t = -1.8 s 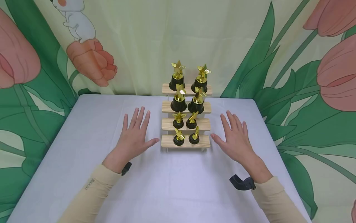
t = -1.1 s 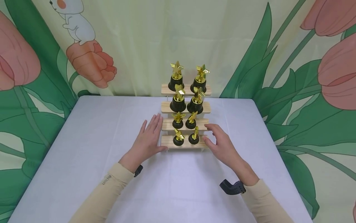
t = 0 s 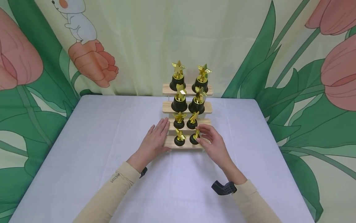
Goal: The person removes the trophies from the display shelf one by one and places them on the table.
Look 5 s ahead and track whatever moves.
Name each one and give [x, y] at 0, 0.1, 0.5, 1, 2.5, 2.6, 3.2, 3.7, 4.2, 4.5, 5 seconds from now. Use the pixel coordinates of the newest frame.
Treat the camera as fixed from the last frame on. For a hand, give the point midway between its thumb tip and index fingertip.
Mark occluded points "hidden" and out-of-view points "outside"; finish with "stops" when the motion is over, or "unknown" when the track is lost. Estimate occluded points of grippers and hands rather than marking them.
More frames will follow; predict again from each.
small gold star trophy: [195, 137] [195, 137] [196, 137] [195, 143] [174, 164] [173, 164] stops
right hand: [199, 133] [200, 133] [200, 133] [199, 138] [176, 161] [175, 162] [171, 165] [172, 164] [178, 158] [184, 153] [189, 144]

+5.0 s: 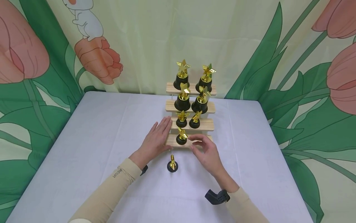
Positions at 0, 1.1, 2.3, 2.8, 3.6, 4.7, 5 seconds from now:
small gold star trophy: [182, 137] [182, 137] [183, 137] [184, 139] [190, 146] [192, 157] [191, 159]
right hand: [192, 143] [186, 133] [186, 133] [188, 134] [194, 143] [195, 154] [194, 156]

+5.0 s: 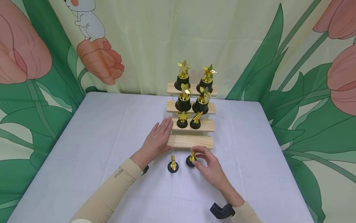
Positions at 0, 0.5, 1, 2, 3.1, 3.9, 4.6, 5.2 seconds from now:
right hand: [194, 156] [193, 159] [192, 162] [200, 145] [202, 121] stops

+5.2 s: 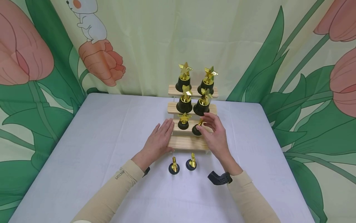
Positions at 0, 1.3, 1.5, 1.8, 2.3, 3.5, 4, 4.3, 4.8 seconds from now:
small gold star trophy: [198, 128] [204, 140] [208, 142] [212, 145] [219, 148] [221, 149] [220, 150] stops
right hand: [202, 121] [210, 132] [213, 135] [216, 137] [223, 140] [226, 142] [224, 143] [224, 144] [226, 140]

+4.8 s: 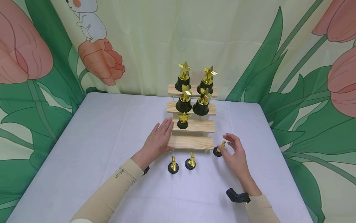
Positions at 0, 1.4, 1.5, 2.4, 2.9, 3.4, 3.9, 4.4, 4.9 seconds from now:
small gold star trophy: [183, 121] [183, 121] [183, 121] [183, 121] [183, 121] [184, 122] [184, 124] [186, 125] [191, 125]
right hand: [225, 140] [205, 124] [203, 123] [193, 114] [192, 115] [191, 115] [191, 116] [190, 116] [196, 116]

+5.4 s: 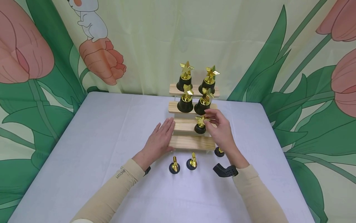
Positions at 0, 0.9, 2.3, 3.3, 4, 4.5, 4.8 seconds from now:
small gold star trophy: [201, 125] [213, 126] [231, 130] [237, 141] [238, 149] stops
right hand: [207, 116] [220, 117] [241, 123] [246, 133] [247, 141] stops

